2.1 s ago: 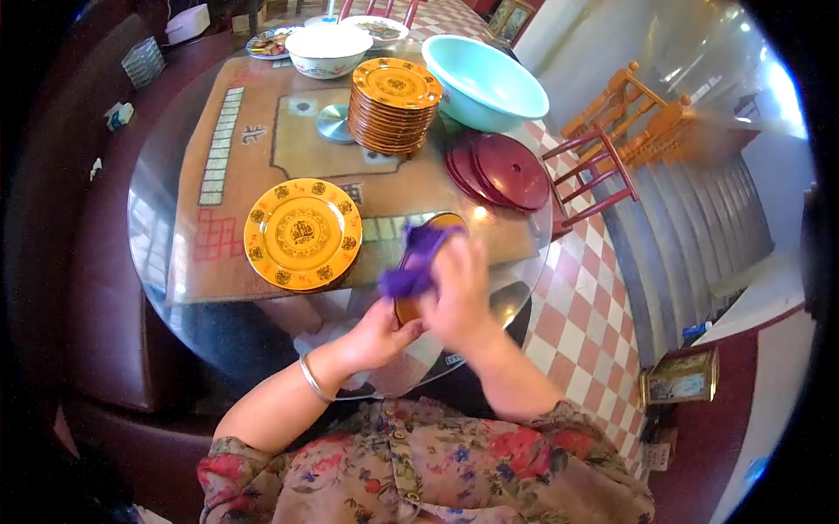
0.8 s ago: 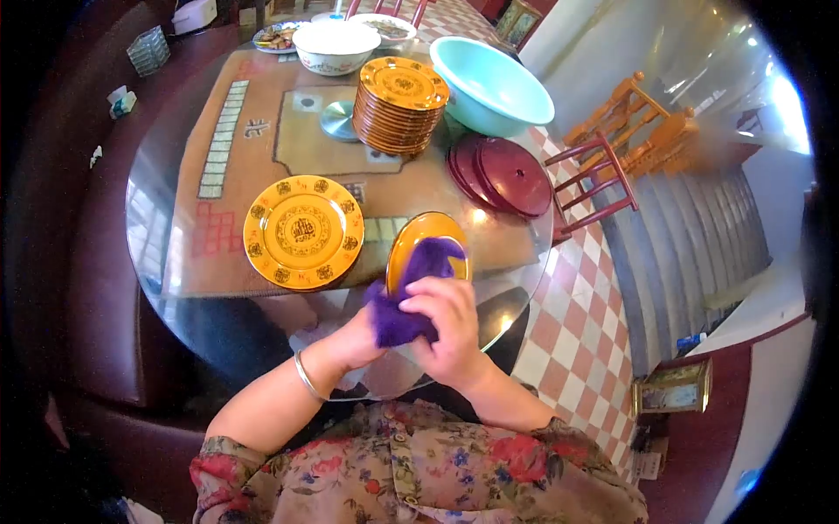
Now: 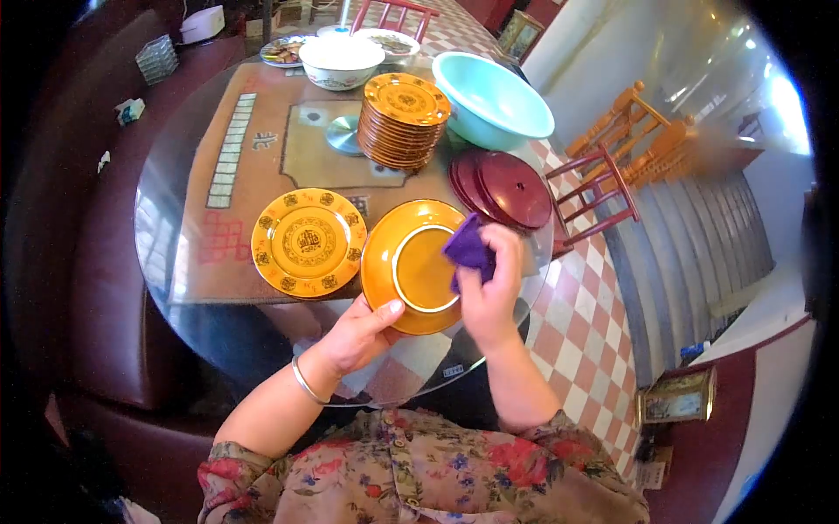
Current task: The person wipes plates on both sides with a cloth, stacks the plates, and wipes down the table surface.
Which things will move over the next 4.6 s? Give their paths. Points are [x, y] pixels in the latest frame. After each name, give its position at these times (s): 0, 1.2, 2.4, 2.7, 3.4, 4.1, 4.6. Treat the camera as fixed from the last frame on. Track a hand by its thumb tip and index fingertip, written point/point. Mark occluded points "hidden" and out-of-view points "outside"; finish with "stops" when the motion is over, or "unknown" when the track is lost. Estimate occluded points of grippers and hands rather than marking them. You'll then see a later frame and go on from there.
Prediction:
purple cloth: [469, 250] [439, 202] [428, 208] [431, 213] [428, 218] [464, 212] [465, 202]
yellow patterned plate: [418, 266] [354, 199] [298, 135] stops
yellow patterned plate: [308, 241] [308, 241] [308, 241] [308, 241] [308, 243] [416, 212] [416, 232]
left hand: [400, 299]/[420, 273] [327, 232]/[329, 188] [278, 159]/[319, 135] [254, 168]/[247, 132] [286, 259]/[272, 260] [385, 246]/[388, 214] [395, 255]/[379, 211]
right hand: [466, 262]/[479, 239] [453, 189]/[448, 183] [443, 187]/[436, 183] [445, 189]/[437, 186] [443, 192]/[438, 187] [484, 188]/[458, 182] [485, 182]/[458, 177]

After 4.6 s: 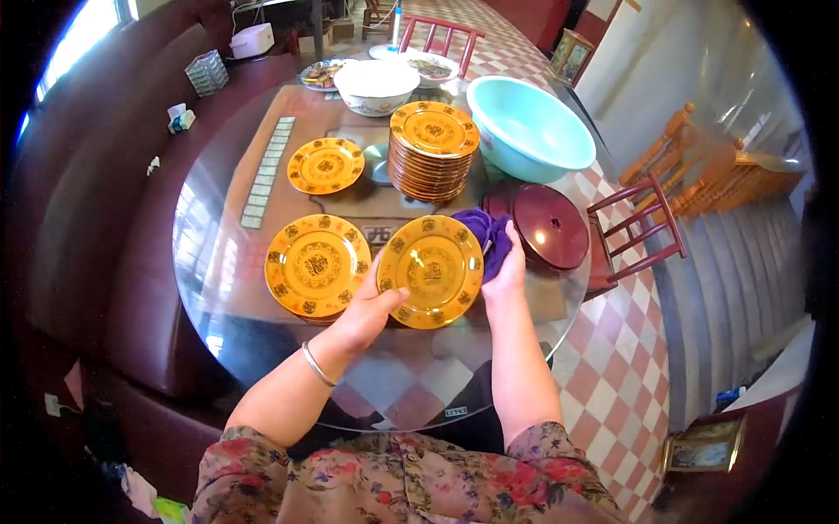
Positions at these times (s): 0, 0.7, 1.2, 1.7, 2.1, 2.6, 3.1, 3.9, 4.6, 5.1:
purple cloth: [489, 240] [448, 235] [455, 222] [441, 228] [431, 228] hidden hidden [411, 255] [409, 239] [409, 246]
yellow patterned plate: [430, 271] [419, 260] [438, 288] [417, 261] [385, 232] [418, 266] [439, 260] [413, 247] [395, 247] [379, 233]
left hand: [405, 293]/[396, 246] [410, 310]/[403, 247] [424, 330]/[423, 259] [400, 309]/[398, 242] [371, 284]/[367, 232] [389, 279]/[376, 230] [386, 297]/[421, 254] [412, 315]/[423, 290] [363, 261]/[395, 256] [334, 252]/[375, 242]
right hand: [511, 219]/[483, 213] [462, 252]/[460, 223] [467, 236]/[475, 211] [444, 245]/[451, 232] [428, 257]/[433, 252] [450, 258]/[439, 239] [477, 244]/[463, 225] [391, 294]/[394, 279] [403, 271]/[406, 261] [410, 270]/[409, 264]

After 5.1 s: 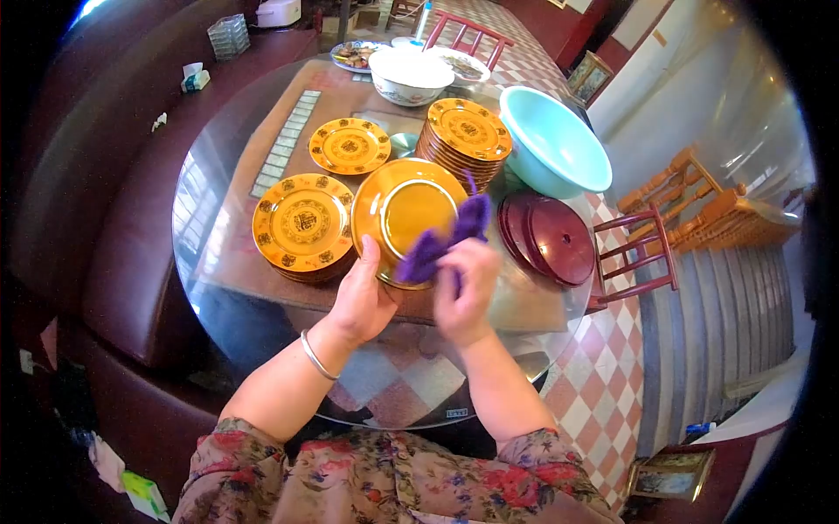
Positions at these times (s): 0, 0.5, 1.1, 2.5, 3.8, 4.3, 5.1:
purple cloth: [446, 241] [472, 233] [503, 217] [477, 239] [472, 238] stops
yellow patterned plate: [410, 223] [444, 260] [459, 266] [365, 143] [351, 140] stops
yellow patterned plate: [303, 223] [303, 223] [303, 223] [303, 223] [303, 223] [307, 222] [276, 224]
left hand: [362, 236]/[405, 232] [444, 308]/[456, 291] [448, 317]/[460, 292] [348, 163]/[380, 148] [275, 228]/[266, 177] [298, 238]/[240, 202] [253, 244]/[220, 191]
right hand: [442, 265]/[444, 260] [468, 252]/[472, 244] [510, 233]/[510, 229] [486, 232]/[484, 230] [480, 232]/[479, 229] [473, 234]/[474, 230] [472, 231]/[472, 227]

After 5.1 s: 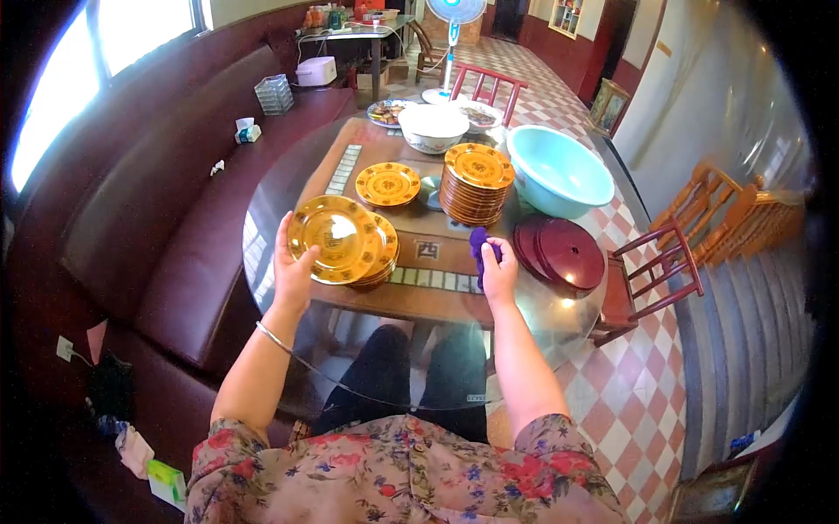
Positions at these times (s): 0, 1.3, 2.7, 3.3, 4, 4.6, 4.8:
purple cloth: [481, 253] [458, 240] [509, 244] [469, 237] [497, 248] [456, 261] [472, 247]
yellow patterned plate: [333, 238] [445, 278] [460, 255] [453, 261] [444, 250] [435, 242] [430, 238]
left hand: [316, 250]/[292, 212] [429, 254]/[434, 232] [456, 288]/[458, 265] [455, 300]/[460, 274] [428, 257]/[442, 250] [396, 240]/[434, 242] [386, 234]/[426, 230]
right hand: [484, 245]/[485, 244] [448, 271]/[455, 245] [553, 244]/[517, 221] [457, 268]/[462, 248] [497, 251]/[501, 239] [432, 291]/[432, 271] [448, 272]/[450, 255]

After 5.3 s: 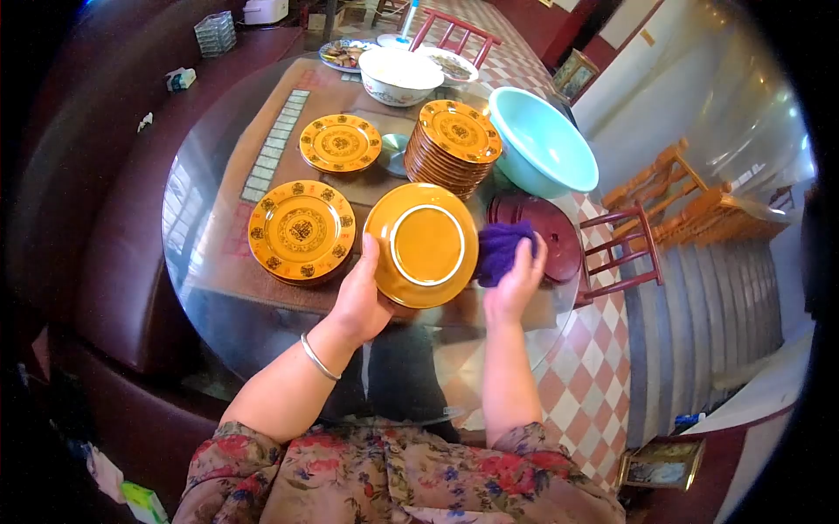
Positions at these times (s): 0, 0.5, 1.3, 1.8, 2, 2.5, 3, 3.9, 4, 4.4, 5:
purple cloth: [502, 252] [454, 248] [471, 222] [453, 238] [491, 242] [484, 248] [473, 235] [438, 315] [467, 301] [460, 311] [461, 245]
yellow patterned plate: [419, 245] [427, 266] [406, 237] [418, 256] [424, 256] [437, 263] [414, 239] [434, 247] [429, 246] [436, 244] [426, 255]
left hand: [366, 233]/[404, 231] [393, 248]/[421, 250] [352, 228]/[392, 218] [383, 240]/[415, 241] [407, 252]/[422, 245] [434, 299]/[442, 269] [363, 231]/[406, 223] [420, 287]/[459, 268] [419, 286]/[459, 267] [416, 266]/[424, 240] [388, 241]/[425, 242]
right hand: [525, 241]/[527, 230] [447, 266]/[450, 247] [455, 257]/[464, 241] [442, 260]/[446, 229] [490, 234]/[505, 225] [487, 229]/[484, 227] [455, 248]/[467, 229] [496, 255]/[454, 228] [472, 254]/[460, 226] [477, 250]/[474, 225] [453, 259]/[470, 215]

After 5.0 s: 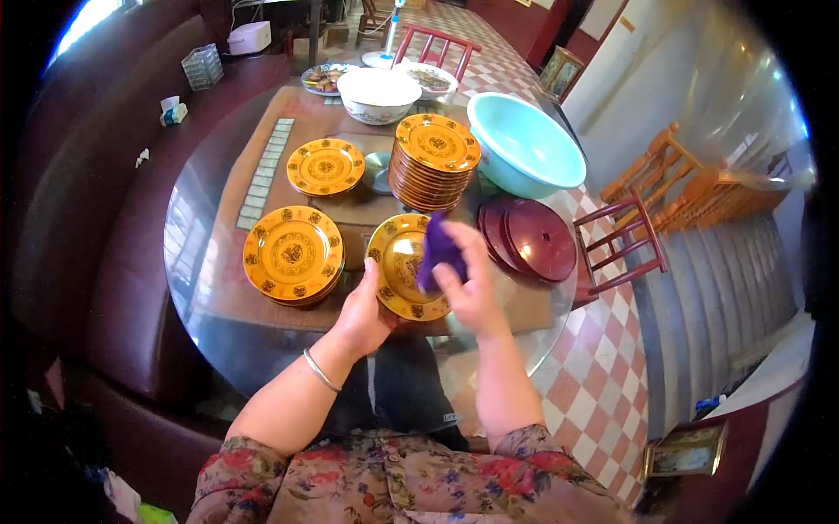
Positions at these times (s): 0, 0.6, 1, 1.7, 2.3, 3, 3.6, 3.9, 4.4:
purple cloth: [439, 254] [402, 257] [469, 247] [443, 243] [439, 244] stops
yellow patterned plate: [413, 267] [427, 283] [398, 245] [302, 167] [332, 164] stops
left hand: [370, 257]/[409, 255] [384, 269]/[408, 263] [364, 239]/[363, 224] [284, 159]/[281, 152] [285, 168]/[282, 153] outside/[321, 523] [320, 523]/[317, 519] [316, 520]/[309, 516] [241, 471]/[237, 475]
right hand: [433, 269]/[446, 224] [407, 277]/[403, 255] [464, 247]/[465, 234] [442, 252]/[445, 237] [438, 253]/[439, 238] stops

